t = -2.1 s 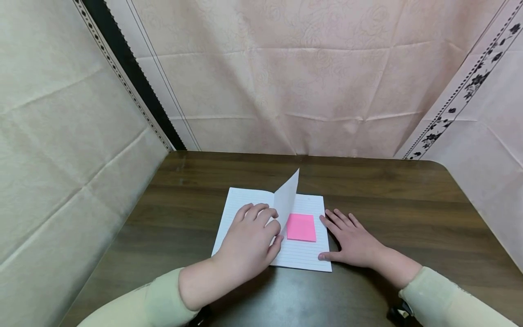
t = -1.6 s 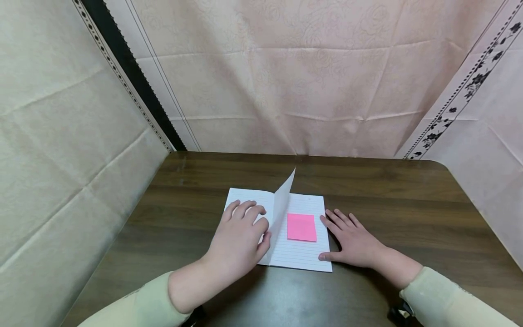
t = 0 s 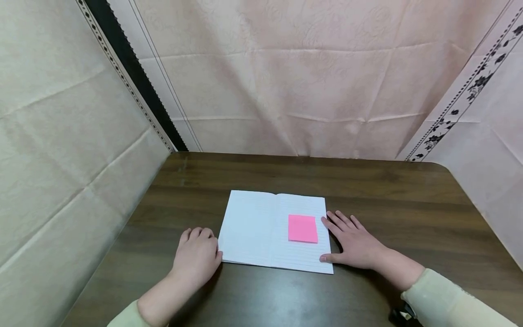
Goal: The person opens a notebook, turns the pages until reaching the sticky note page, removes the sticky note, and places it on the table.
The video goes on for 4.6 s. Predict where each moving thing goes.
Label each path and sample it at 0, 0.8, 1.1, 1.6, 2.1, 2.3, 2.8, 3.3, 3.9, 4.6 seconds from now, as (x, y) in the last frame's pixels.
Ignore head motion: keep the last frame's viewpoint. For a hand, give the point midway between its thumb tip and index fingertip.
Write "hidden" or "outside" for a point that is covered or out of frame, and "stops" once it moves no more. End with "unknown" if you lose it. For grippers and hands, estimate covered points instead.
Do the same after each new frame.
left hand: (214, 254) (214, 257) (215, 252) (232, 242) (265, 227) (268, 225) unknown

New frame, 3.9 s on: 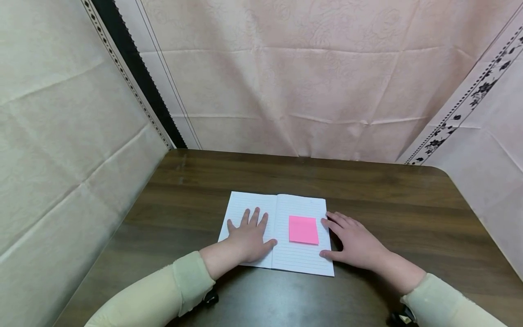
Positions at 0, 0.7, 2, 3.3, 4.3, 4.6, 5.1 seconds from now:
pink sticky note: (303, 230) (302, 229) (301, 219) (333, 200) (352, 214) (353, 216) (354, 219)
right hand: (318, 236) (303, 239) (304, 223) (337, 198) (359, 217) (360, 222) (357, 225)

